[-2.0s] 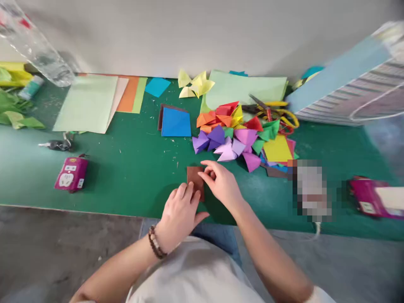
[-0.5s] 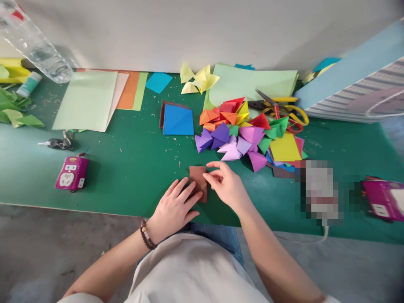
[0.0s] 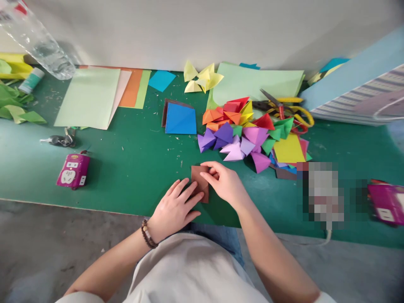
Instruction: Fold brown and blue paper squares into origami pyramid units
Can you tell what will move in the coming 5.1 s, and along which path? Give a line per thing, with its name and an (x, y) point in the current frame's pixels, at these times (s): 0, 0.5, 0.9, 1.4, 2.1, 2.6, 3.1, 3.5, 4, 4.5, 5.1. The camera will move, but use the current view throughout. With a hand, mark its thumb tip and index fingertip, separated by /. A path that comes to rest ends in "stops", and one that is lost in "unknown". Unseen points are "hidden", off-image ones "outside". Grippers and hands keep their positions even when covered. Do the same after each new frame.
left hand: (200, 214)/(202, 195) (201, 214)/(202, 195) (200, 214)/(202, 196) (200, 214)/(202, 195) (199, 211)/(203, 194) (198, 212)/(202, 195) (199, 212)/(203, 195) (199, 206)/(205, 187) (197, 203)/(201, 187) (195, 203)/(200, 188) (205, 200)/(201, 178)
right hand: (203, 173)/(201, 167) (204, 174)/(201, 167) (204, 174)/(201, 168) (214, 176)/(212, 166) (209, 183)/(213, 185) (209, 170)/(214, 175) (210, 165)/(213, 167) (210, 172)/(207, 172) (208, 186)/(203, 182) (213, 188)/(212, 180) (211, 185)/(211, 181)

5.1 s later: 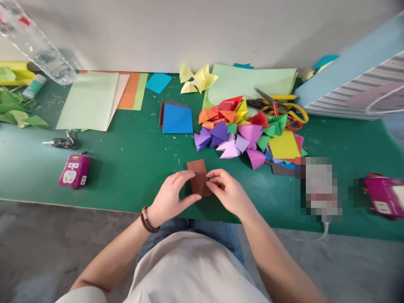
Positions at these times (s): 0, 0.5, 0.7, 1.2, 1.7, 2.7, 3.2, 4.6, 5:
brown paper square: (199, 178) (202, 167) (202, 180) (198, 156) (201, 156) (200, 157) (199, 157) (204, 181) (203, 183)
left hand: (201, 196)/(197, 174) (194, 170)/(192, 167) (204, 177)/(204, 173) (197, 146)/(192, 153) (198, 147)/(189, 154) (186, 141)/(177, 153) (185, 138)/(177, 153) (186, 176)/(195, 180) (196, 201)/(198, 190)
right hand: (208, 182)/(208, 178) (210, 163)/(210, 163) (203, 168)/(204, 168) (197, 145)/(196, 147) (199, 145)/(199, 148) (199, 144)/(203, 148) (199, 145)/(202, 149) (222, 189)/(217, 189) (227, 182)/(222, 177)

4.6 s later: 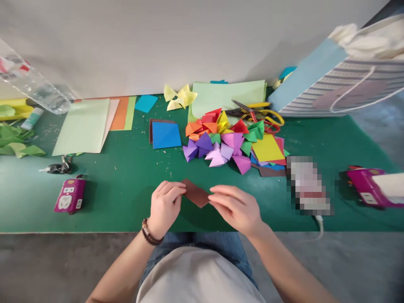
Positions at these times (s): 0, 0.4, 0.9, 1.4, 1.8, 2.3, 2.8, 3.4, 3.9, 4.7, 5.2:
brown paper square: (196, 194) (196, 195) (202, 199) (203, 200) (203, 200) (203, 200) (203, 200) (203, 201) (203, 203) (199, 205) (202, 205)
left hand: (178, 190)/(188, 194) (192, 214)/(192, 203) (207, 229)/(206, 210) (203, 212)/(206, 203) (204, 213)/(207, 203) (204, 213)/(207, 203) (205, 213)/(207, 204) (205, 213)/(206, 195) (214, 229)/(206, 197) (181, 187)/(190, 202) (189, 195)/(188, 203)
right hand: (213, 200)/(208, 200) (219, 192)/(214, 187) (207, 193)/(210, 187) (215, 206)/(214, 204) (213, 199)/(217, 205) (213, 193)/(219, 199) (213, 180)/(216, 184) (210, 200)/(211, 204) (213, 228)/(212, 220) (211, 198)/(225, 207) (214, 193)/(217, 200)

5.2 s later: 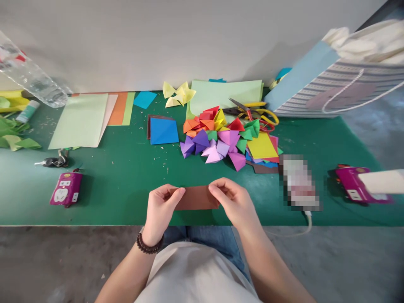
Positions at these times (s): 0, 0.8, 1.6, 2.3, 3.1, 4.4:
brown paper square: (197, 198) (199, 203) (188, 192) (193, 198) (192, 193) (194, 192)
left hand: (184, 189)/(183, 196) (204, 221)/(196, 187) (169, 189)/(179, 187) (199, 236)/(196, 212) (204, 230)/(197, 204) (207, 230)/(196, 200)
right hand: (209, 186)/(211, 194) (206, 185)/(207, 194) (214, 202)/(193, 198) (203, 193)/(204, 193) (193, 185)/(202, 186) (193, 186)/(202, 186)

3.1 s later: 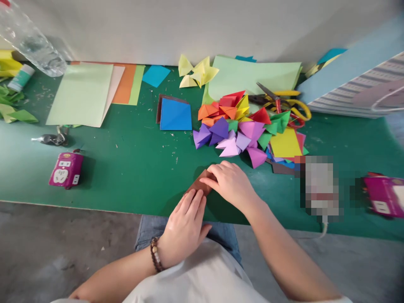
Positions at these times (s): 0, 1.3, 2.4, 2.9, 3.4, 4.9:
left hand: (210, 225)/(205, 198) (213, 225)/(203, 193) (219, 212)/(205, 187) (214, 211)/(205, 188) (211, 210)/(204, 187) (198, 202)/(203, 188)
right hand: (201, 177)/(211, 179) (201, 179)/(212, 179) (209, 173)/(209, 166) (211, 186)/(210, 186) (212, 184)/(216, 189) (208, 190)/(209, 194)

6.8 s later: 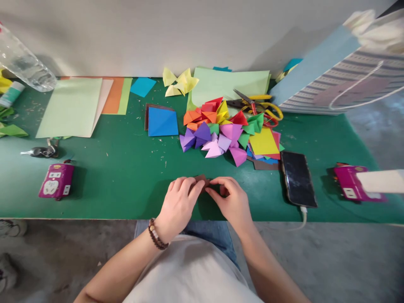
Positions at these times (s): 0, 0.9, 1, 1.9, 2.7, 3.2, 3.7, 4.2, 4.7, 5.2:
brown paper square: (200, 182) (197, 167) (199, 173) (189, 185) (188, 184) (189, 183) (190, 181) (194, 180) stops
left hand: (190, 194)/(203, 182) (195, 182)/(201, 174) (194, 188)/(199, 175) (187, 210)/(188, 201) (191, 213)/(192, 196) (192, 213)/(192, 194) (192, 213)/(193, 194) (190, 203)/(192, 196) (183, 195)/(198, 186) (183, 195)/(197, 185)
right hand: (208, 187)/(210, 185) (212, 170)/(210, 162) (211, 173)/(211, 166) (201, 198)/(199, 197) (199, 189)/(203, 195) (199, 187)/(203, 194) (200, 188)/(204, 194) (200, 192)/(199, 194) (198, 193)/(199, 201) (184, 201)/(186, 208)

